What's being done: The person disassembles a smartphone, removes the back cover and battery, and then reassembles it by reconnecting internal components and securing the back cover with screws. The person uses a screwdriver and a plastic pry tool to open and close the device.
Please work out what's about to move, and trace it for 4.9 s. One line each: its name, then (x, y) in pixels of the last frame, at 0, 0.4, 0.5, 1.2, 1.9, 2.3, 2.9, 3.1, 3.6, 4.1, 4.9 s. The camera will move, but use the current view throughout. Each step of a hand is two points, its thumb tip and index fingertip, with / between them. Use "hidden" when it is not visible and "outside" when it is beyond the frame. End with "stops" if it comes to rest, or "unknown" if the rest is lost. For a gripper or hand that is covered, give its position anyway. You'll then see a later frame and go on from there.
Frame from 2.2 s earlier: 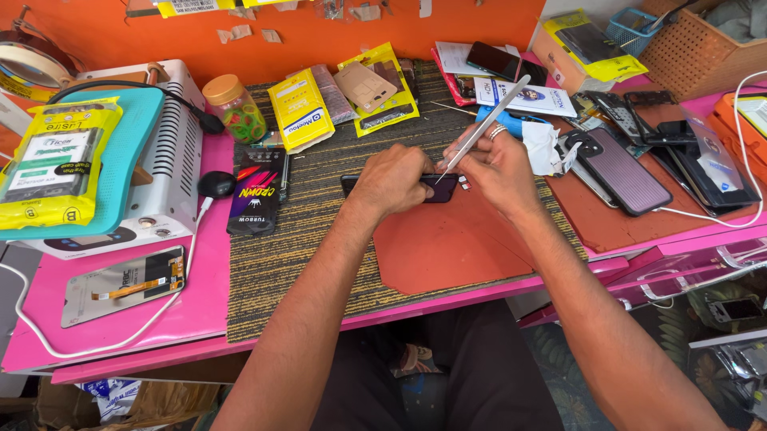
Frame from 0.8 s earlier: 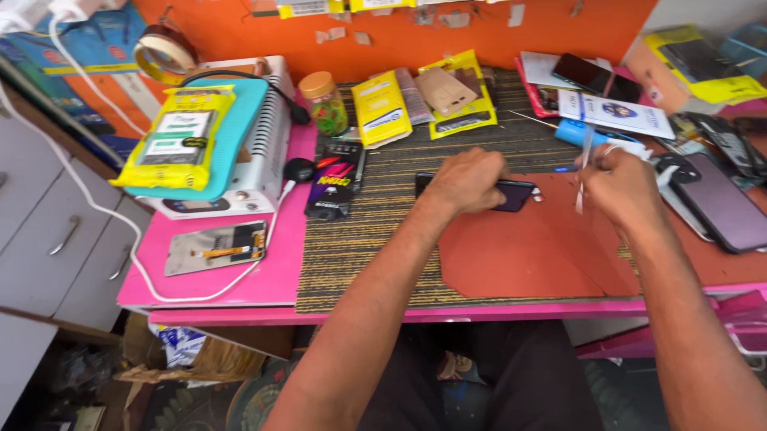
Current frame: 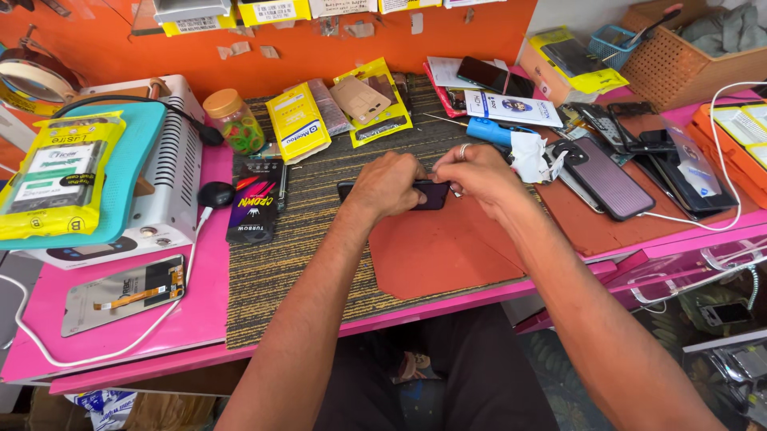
small SIM card tray: (457, 190) (457, 190) (457, 190) (457, 190) (459, 186) (457, 185) (433, 166) (431, 167) (429, 166) (429, 170) hidden
right hand: (439, 175)/(438, 173) (431, 176)/(440, 170) (432, 174)/(435, 173) (436, 170)/(443, 171) (462, 195)/(455, 177) (465, 190)/(455, 180) (436, 172)/(431, 157) (436, 171)/(430, 158) (431, 175)/(430, 160) (431, 166)/(432, 159) (430, 174)/(431, 166)

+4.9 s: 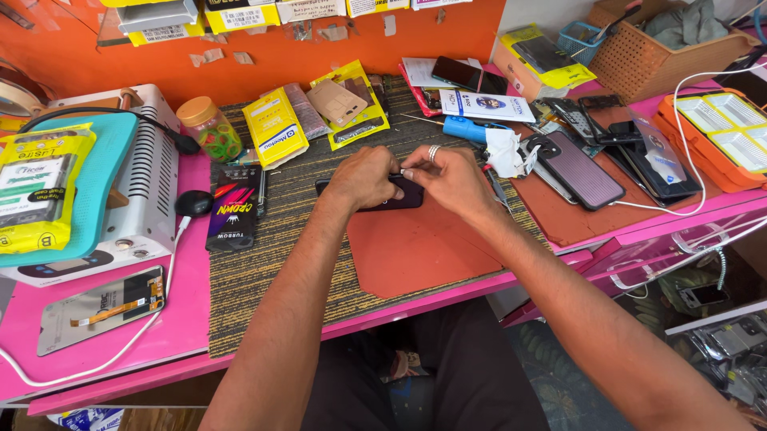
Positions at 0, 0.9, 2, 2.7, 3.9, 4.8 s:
black Oppo smartphone: (372, 193) (372, 194) (407, 160) (370, 156) (373, 167) (380, 173)
left hand: (398, 199)/(395, 180) (397, 198)/(397, 177) (409, 160)/(400, 144) (339, 146)/(325, 134) (352, 170)/(334, 157) (357, 170)/(345, 158)
right hand: (406, 174)/(406, 165) (409, 183)/(403, 170) (408, 154)/(416, 136) (429, 166)/(420, 145) (423, 180)/(418, 161) (425, 179)/(427, 171)

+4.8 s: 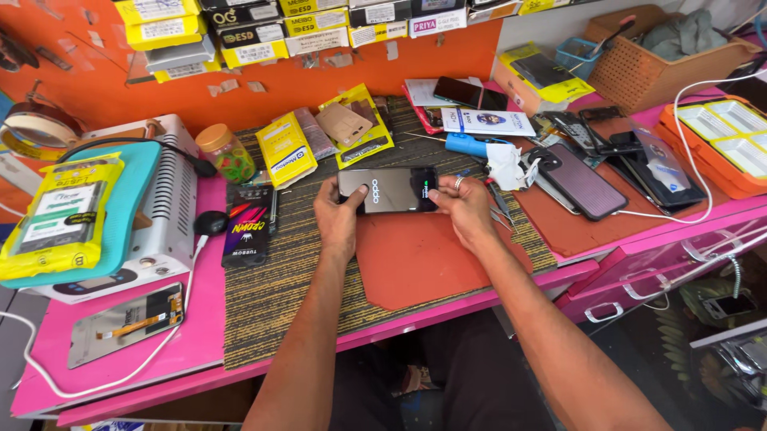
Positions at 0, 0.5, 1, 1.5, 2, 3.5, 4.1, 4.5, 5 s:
left hand: (365, 189)/(354, 178) (366, 192)/(356, 184) (367, 191)/(357, 182) (367, 190)/(357, 182) (365, 190)/(353, 179) (276, 207)/(252, 201) (293, 213)/(284, 202) (293, 213)/(289, 201) (300, 217)/(298, 205)

